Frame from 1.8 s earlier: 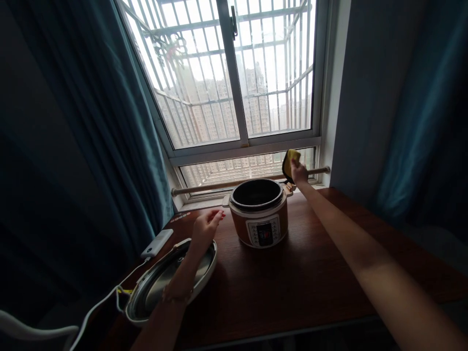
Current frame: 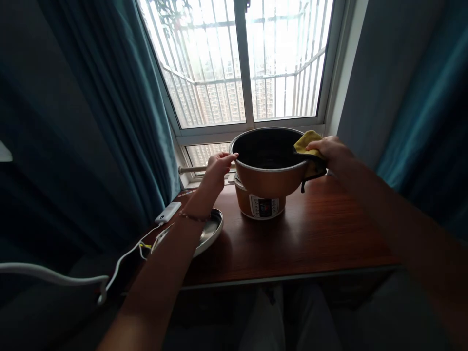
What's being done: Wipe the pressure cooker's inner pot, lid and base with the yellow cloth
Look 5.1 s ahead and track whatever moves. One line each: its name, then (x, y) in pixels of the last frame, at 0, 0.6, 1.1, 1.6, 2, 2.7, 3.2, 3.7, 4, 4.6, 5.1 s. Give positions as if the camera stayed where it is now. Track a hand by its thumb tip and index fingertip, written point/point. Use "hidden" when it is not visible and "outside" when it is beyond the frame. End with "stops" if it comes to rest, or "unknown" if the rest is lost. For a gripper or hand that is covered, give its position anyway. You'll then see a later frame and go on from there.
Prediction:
yellow cloth: (308, 145) (306, 228) (303, 226) (300, 221) (299, 224) (304, 224) (274, 251) (286, 247) (289, 227) (277, 205) (293, 236)
inner pot, black inside and copper outside: (269, 161) (273, 238) (272, 237) (270, 235) (269, 236) (268, 236) (269, 232) (267, 232) stops
left hand: (238, 155)/(234, 160) (247, 242)/(242, 246) (246, 238)/(242, 243) (246, 238)/(243, 242) (247, 242)/(243, 247) (264, 262)/(259, 239) (258, 260)/(256, 238) (258, 260)/(255, 237) (256, 262)/(257, 240) (255, 256)/(257, 241) (255, 255)/(257, 241)
right hand: (305, 148)/(308, 147) (304, 229)/(310, 225) (301, 226)/(305, 223) (298, 222)/(301, 219) (297, 224)/(300, 221) (309, 215)/(307, 223) (263, 254)/(270, 261) (281, 248)/(287, 256) (292, 239)/(292, 235) (276, 214)/(274, 210) (288, 234)/(295, 238)

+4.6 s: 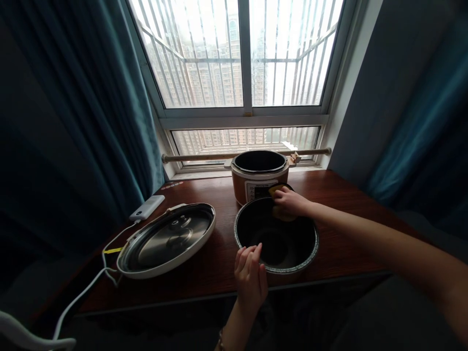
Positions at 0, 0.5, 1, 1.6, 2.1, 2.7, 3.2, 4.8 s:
yellow cloth: (281, 200) (306, 238) (254, 261) (278, 267) (252, 215) (256, 231) (258, 245) (317, 251)
left hand: (260, 266)/(262, 246) (261, 265)/(263, 246) (238, 261)/(233, 239) (276, 277)/(278, 269) (244, 222)/(251, 224) unknown
right hand: (281, 210)/(278, 206) (300, 236)/(307, 240) (263, 261)/(256, 246) (307, 232)/(313, 217) (311, 236)/(313, 217) (312, 239)/(313, 217) (313, 238)/(313, 218) (303, 260)/(303, 260)

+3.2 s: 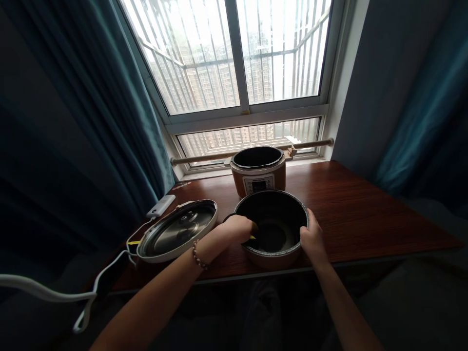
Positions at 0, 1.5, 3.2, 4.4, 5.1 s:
yellow cloth: (252, 233) (304, 236) (259, 243) (260, 208) (264, 234)
left hand: (250, 234)/(249, 238) (236, 222)/(234, 210) (235, 221)/(234, 211) (265, 210)/(265, 210) (262, 255)/(263, 254)
right hand: (305, 226)/(306, 207) (292, 246)/(293, 246) (271, 224)/(266, 225) (288, 228)/(287, 237) (288, 227)/(288, 237)

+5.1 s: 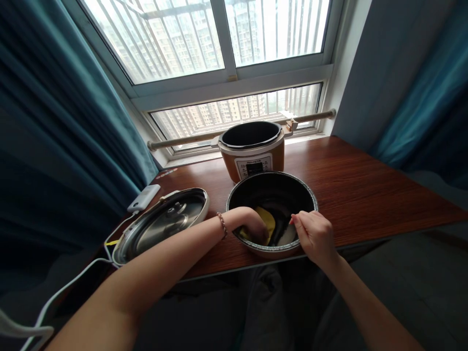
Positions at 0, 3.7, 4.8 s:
yellow cloth: (263, 223) (279, 235) hidden
left hand: (263, 248)/(264, 247) (229, 230)/(221, 215) (273, 249)/(276, 256)
right hand: (295, 218)/(294, 229) (274, 233)/(280, 228) (297, 211)/(302, 227)

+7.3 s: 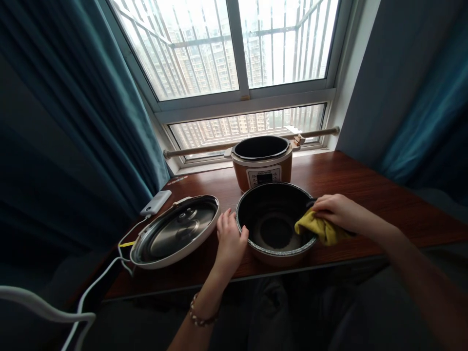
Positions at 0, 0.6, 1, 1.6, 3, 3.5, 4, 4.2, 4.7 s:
yellow cloth: (319, 226) (248, 187) (294, 198) (270, 238) (353, 266) (314, 250) (332, 228) (327, 228) (300, 229)
inner pot, black inside and copper outside: (276, 222) (277, 224) (278, 223) (278, 222) (275, 224) (263, 239) (289, 228) (287, 226) (286, 220)
left hand: (243, 225)/(239, 213) (241, 227)/(238, 215) (240, 228)/(237, 215) (239, 228)/(237, 216) (316, 247)/(316, 249) (299, 282)/(306, 271) (285, 260)/(291, 263) (282, 259)/(289, 259) (275, 268)/(279, 246)
right hand: (314, 212)/(311, 216) (256, 191)/(255, 191) (302, 195)/(301, 199) (289, 241)/(281, 242) (340, 266)/(334, 245) (317, 256)/(303, 248) (333, 239)/(331, 221) (329, 237)/(328, 220) (301, 236)/(315, 213)

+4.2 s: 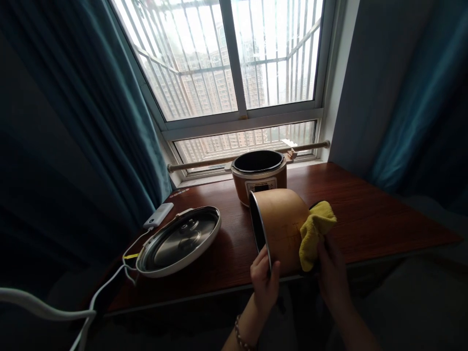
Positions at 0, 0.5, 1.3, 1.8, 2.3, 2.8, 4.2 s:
yellow cloth: (316, 232) (291, 232) (281, 212) (284, 211) (286, 218) (285, 215) (281, 214)
left hand: (277, 261)/(283, 261) (271, 270)/(274, 250) (264, 272)/(268, 256) (264, 277)/(265, 258) (265, 274)/(272, 264) (262, 286)/(270, 277) (257, 281)/(262, 267)
right hand: (317, 240)/(317, 226) (292, 238)/(303, 218) (286, 210)/(279, 199) (288, 208)/(281, 198) (290, 218)/(283, 204) (288, 205)/(283, 202) (291, 205)/(276, 210)

